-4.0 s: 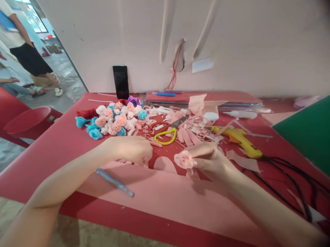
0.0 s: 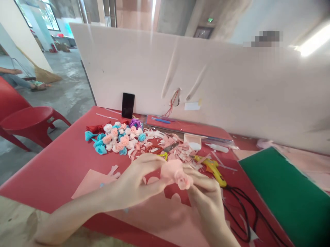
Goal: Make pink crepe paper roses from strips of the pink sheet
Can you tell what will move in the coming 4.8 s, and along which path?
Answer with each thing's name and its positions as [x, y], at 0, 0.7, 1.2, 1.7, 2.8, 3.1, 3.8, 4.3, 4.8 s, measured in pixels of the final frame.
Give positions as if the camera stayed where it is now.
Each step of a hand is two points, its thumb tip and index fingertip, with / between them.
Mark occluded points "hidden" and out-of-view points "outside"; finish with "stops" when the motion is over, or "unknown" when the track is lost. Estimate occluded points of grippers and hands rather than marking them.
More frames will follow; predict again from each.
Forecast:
pink crepe paper rose: [183, 180] [194, 161] [188, 170] [183, 171] [172, 150] [175, 145] [173, 149] [177, 148] [174, 148]
heart-shaped pink paper petal: [171, 170] [186, 157] [184, 157] [181, 157] [176, 152] [170, 152] [173, 156] [172, 155] [179, 154]
left hand: [167, 177]/[172, 178] [178, 159]/[186, 158] [174, 160]/[186, 168] [175, 161]/[179, 171] [168, 150]/[165, 162] [167, 150]/[169, 162] [174, 149]/[172, 155] [170, 146]/[167, 145] [167, 149]/[166, 151]
right hand: [182, 181]/[176, 181] [180, 159]/[178, 155] [170, 159]/[171, 171] [169, 160]/[171, 173] [168, 157]/[168, 159] [172, 151]/[172, 160] [171, 153]/[172, 163] [173, 154]/[173, 163] [172, 155]/[172, 166]

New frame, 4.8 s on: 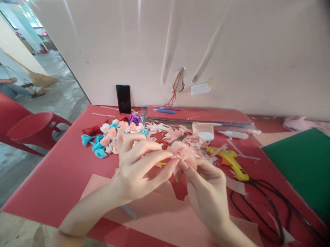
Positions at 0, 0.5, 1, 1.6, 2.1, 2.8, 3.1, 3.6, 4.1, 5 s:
pink crepe paper rose: [181, 152] [180, 153] [181, 152] [185, 157] [183, 156] [175, 158] [170, 173] [162, 178] [161, 182] [167, 174]
heart-shaped pink paper petal: [189, 160] [189, 161] [176, 163] [183, 169] [182, 169] [185, 164] [184, 176] [177, 180] [175, 182] [180, 180]
left hand: [173, 155]/[171, 158] [168, 153]/[168, 155] [158, 147]/[166, 148] [184, 160]/[179, 165] [185, 158]/[175, 163] [181, 160]/[174, 166] [192, 181]/[175, 177] [191, 183]/[173, 184] [182, 186]/[170, 186] [186, 194]/[171, 183]
right hand: [179, 160]/[181, 175] [178, 163]/[177, 174] [179, 163]/[184, 179] [184, 162]/[182, 173] [181, 165]/[185, 179] [180, 168]/[177, 174] [188, 181]/[178, 185] [183, 191]/[176, 193] [185, 186]/[175, 189] [175, 183]/[179, 197]

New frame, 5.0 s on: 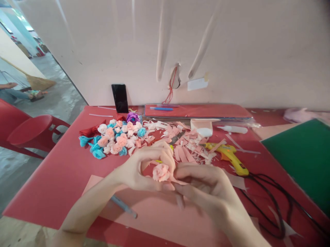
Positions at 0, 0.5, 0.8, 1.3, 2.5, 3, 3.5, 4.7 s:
pink crepe paper rose: [161, 173] [161, 164] [165, 161] [172, 159] [179, 151] [181, 153] [177, 152] [186, 161]
heart-shaped pink paper petal: [174, 178] [171, 168] [175, 165] hidden hidden hidden hidden hidden
left hand: [180, 192]/[165, 181] [184, 178]/[165, 170] [184, 174]/[169, 167] [182, 168]/[171, 171] [170, 155]/[173, 159] [177, 158]/[176, 166] [175, 155]/[174, 161] [171, 163]/[172, 160]
right hand: [170, 181]/[173, 195] [178, 173]/[167, 173] [181, 171]/[167, 169] [176, 167]/[171, 183] [176, 165]/[167, 175] [171, 162]/[164, 180] [173, 163]/[166, 172] [179, 174]/[181, 202]

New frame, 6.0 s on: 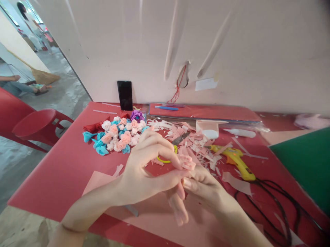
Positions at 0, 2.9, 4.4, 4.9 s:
pink crepe paper rose: [186, 163] [191, 172] [192, 166] [190, 168]
right hand: [179, 178]/[181, 200] [189, 184]/[189, 208] [191, 185]/[177, 173] [187, 185]/[176, 175]

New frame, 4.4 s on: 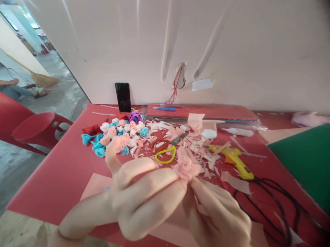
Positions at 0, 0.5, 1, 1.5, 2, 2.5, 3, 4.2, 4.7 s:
pink crepe paper rose: [187, 167] [186, 168] [196, 164] [190, 165] [192, 165] [178, 173] [182, 169] [186, 174] [187, 164]
right hand: [187, 185]/[172, 174] [183, 185]/[171, 175] [192, 180]/[182, 194] [185, 169]/[175, 178] [181, 164]/[178, 182] [174, 169]/[175, 185] [170, 173]/[167, 194] [179, 176]/[176, 192] [182, 164]/[176, 176]

